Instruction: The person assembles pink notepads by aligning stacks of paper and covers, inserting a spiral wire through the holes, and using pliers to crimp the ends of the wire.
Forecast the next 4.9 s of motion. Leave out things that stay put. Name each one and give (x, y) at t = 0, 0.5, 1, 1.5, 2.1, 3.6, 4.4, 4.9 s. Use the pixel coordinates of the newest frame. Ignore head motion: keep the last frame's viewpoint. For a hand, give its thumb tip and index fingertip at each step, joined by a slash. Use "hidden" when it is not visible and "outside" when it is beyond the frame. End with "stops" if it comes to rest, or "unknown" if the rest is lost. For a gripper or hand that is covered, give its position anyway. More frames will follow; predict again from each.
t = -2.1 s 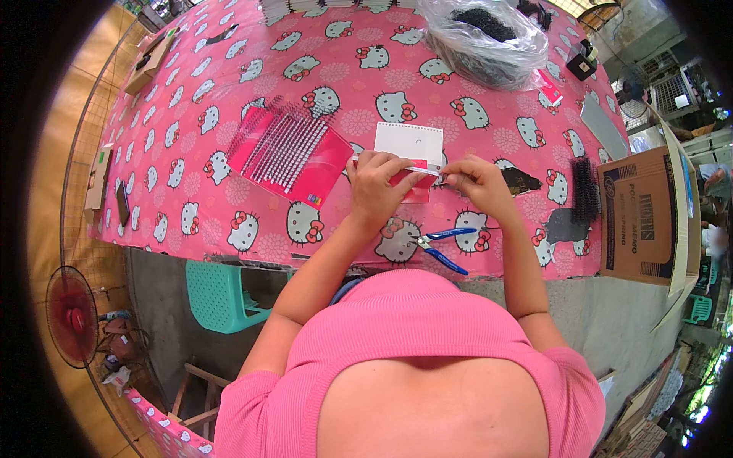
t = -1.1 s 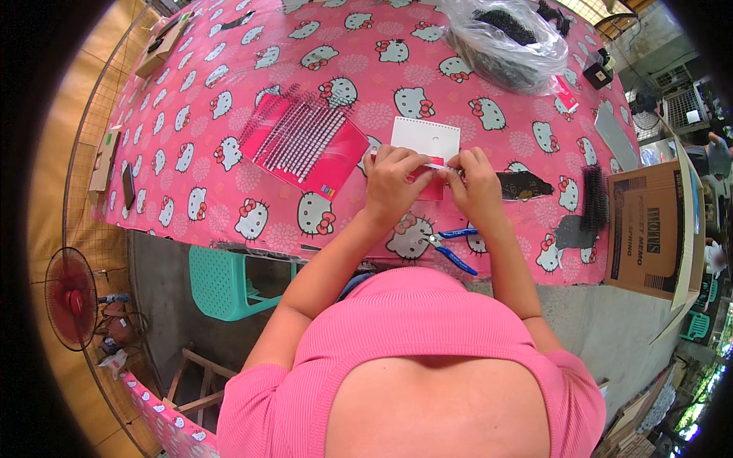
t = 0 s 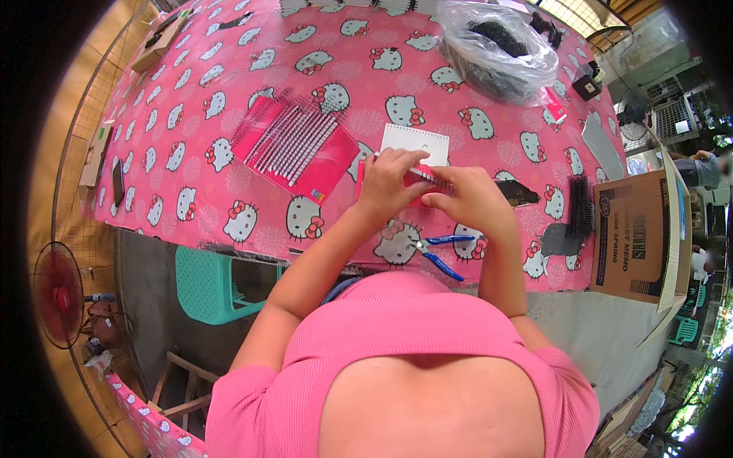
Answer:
blue-handled pliers: (438, 250) (438, 250) (438, 250) (438, 250) (442, 211) (460, 253) stops
pink notepad: (405, 176) (407, 176) (406, 169) (407, 177) (426, 166) (354, 177) stops
pink notepad: (421, 195) (421, 195) (421, 195) (421, 195) (421, 195) (401, 183) (414, 169) (411, 170)
black spiral wire: hidden hidden hidden hidden hidden (577, 187) (453, 176) (439, 169)
left hand: (426, 189)/(426, 159) (428, 187)/(430, 143) (397, 171)/(398, 150) (396, 171)/(398, 158) (413, 176)/(410, 167) (397, 169)/(396, 158) (408, 176)/(415, 168) (417, 177)/(411, 169)
right hand: (430, 199)/(437, 184) (421, 196)/(431, 180) (419, 197)/(425, 176) (411, 190)/(423, 166) (439, 227)/(453, 196) (576, 189)/(584, 189) (462, 182)/(465, 175) (451, 169)/(452, 161)

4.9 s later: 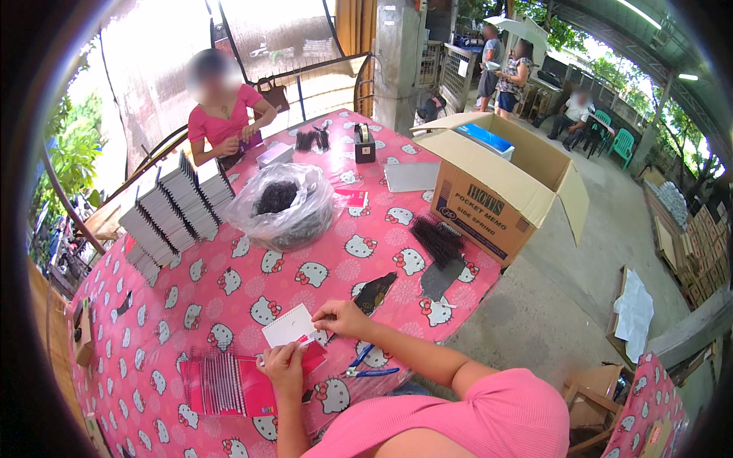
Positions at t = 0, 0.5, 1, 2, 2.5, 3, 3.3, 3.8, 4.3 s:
black spiral wire: (312, 331) (316, 343) (316, 343) (307, 346) (305, 348) (305, 350) (307, 351) hidden hidden
left hand: (303, 348)/(296, 346) (308, 352)/(300, 348) (308, 352)/(301, 349) (304, 354)/(300, 347) (307, 356)/(297, 350) (311, 356)/(300, 350) (316, 356)/(307, 349) (315, 358)/(295, 338) (310, 359)/(290, 333)
right hand: (317, 324)/(315, 318) (321, 347)/(315, 341) (322, 347)/(317, 338) (313, 347)/(315, 340) (313, 347)/(314, 335) (308, 349)/(312, 339) (328, 361)/(330, 350) (321, 362)/(323, 353) (319, 369)/(321, 361)

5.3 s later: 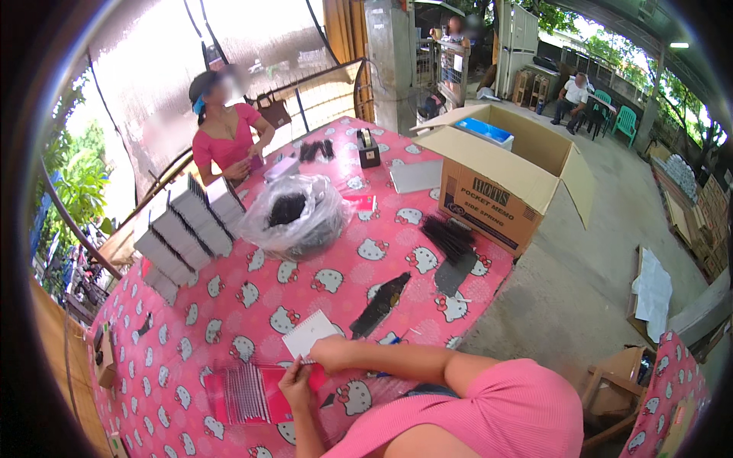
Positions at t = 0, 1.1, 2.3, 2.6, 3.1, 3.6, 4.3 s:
pink notepad: (314, 369) (401, 343) (568, 331) (576, 326) (572, 330) (569, 336) (426, 355)
left hand: (310, 370)/(300, 358) (401, 335)/(393, 327) (565, 308)/(565, 303) (574, 304)/(573, 299) (568, 310)/(566, 304) (563, 320)/(559, 315) (391, 361)/(392, 350)
right hand: (329, 374)/(329, 363) (407, 335)/(406, 331) (690, 323)/(698, 328) (706, 321)/(715, 327) (668, 306)/(674, 309) (567, 327)/(566, 327) (486, 378)/(484, 379)

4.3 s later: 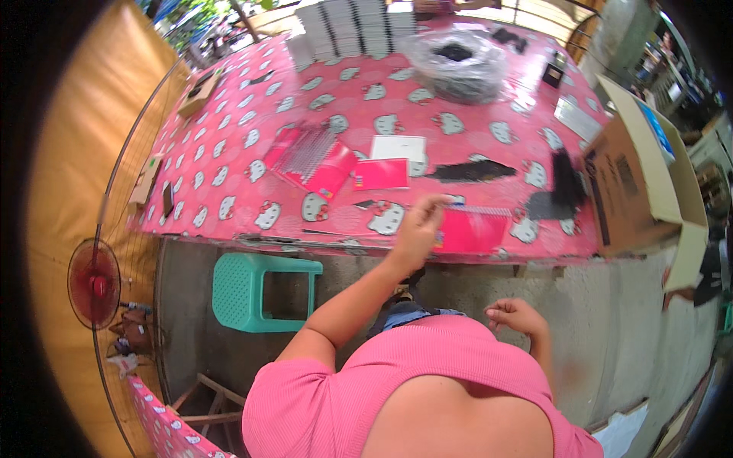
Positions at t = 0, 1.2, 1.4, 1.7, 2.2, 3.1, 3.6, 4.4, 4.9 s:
pink notepad: (471, 231) (330, 164) (332, 166) (332, 163) (328, 173) stops
pink notepad: (381, 174) (385, 188) (384, 191) (399, 180) (403, 177) (396, 181) (396, 189) (389, 168) (390, 174)
left hand: (441, 209)/(450, 201) (339, 186)/(332, 171) (343, 191)/(339, 176) (350, 188)/(344, 172) (378, 167)/(379, 152) (372, 158)/(374, 153) (380, 182)/(381, 171) (378, 175)/(377, 166) (378, 181)/(374, 159)
right hand: (488, 312)/(485, 312) (390, 189)/(399, 169) (390, 192)/(401, 174) (401, 183)/(405, 166) (404, 177)/(399, 162) (397, 168)/(406, 165) (410, 180)/(409, 168) (408, 175)/(409, 161) (392, 179)/(403, 172)

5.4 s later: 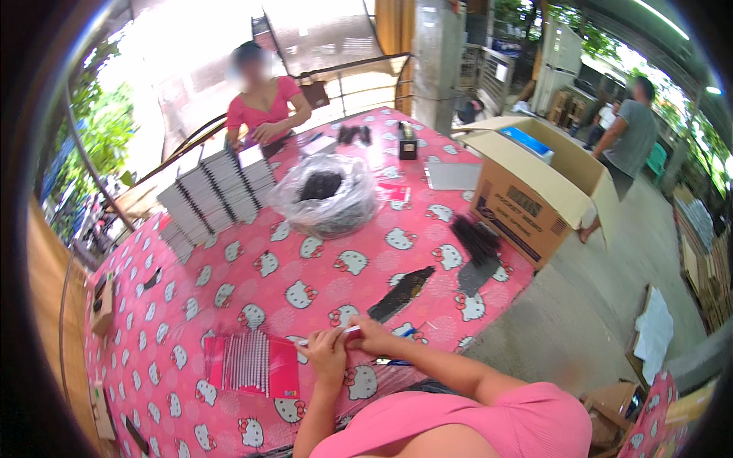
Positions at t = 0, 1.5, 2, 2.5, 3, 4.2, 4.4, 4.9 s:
pink notepad: (333, 338) (341, 344) (339, 346) (340, 346) (339, 347) (342, 356) (344, 347) (344, 343)
black spiral wire: hidden (367, 335) (361, 335) (362, 337) (354, 339) (350, 351) (348, 343) (345, 340)
left hand: (345, 337)/(342, 332) (351, 339)/(347, 335) (357, 345)/(351, 341) (360, 345)/(352, 341) (354, 346)/(349, 341) (357, 351)/(348, 344) (356, 346)/(344, 330) (344, 343)/(336, 333)
right hand: (346, 345)/(348, 327) (370, 364)/(363, 324) (367, 338)/(365, 331) (369, 340)/(365, 334) (361, 337)/(363, 333) (367, 357)/(366, 346) (365, 351)/(366, 343) (363, 349)/(364, 340)

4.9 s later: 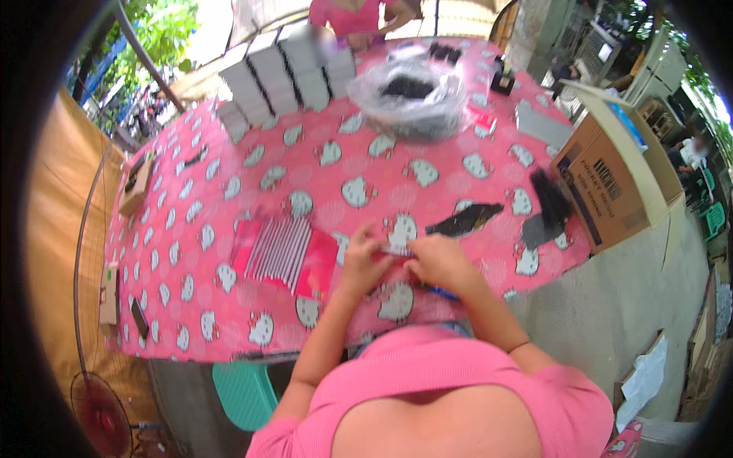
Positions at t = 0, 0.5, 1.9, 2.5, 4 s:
blue-handled pliers: (441, 291) (441, 291) hidden (419, 263) (441, 259)
pink notepad: (393, 254) (394, 256) (398, 255) (397, 230) (339, 265)
black spiral wire: (395, 251) (390, 248) (395, 245) (398, 228) hidden
left hand: (393, 255)/(388, 241) (391, 252)/(385, 240) (379, 251)/(378, 242) (387, 246)/(381, 242) (318, 279)/(284, 280)
right hand: (411, 267)/(415, 257) (407, 265)/(413, 254) (404, 276)/(406, 252) (419, 275)/(423, 247) (437, 268)/(448, 245)

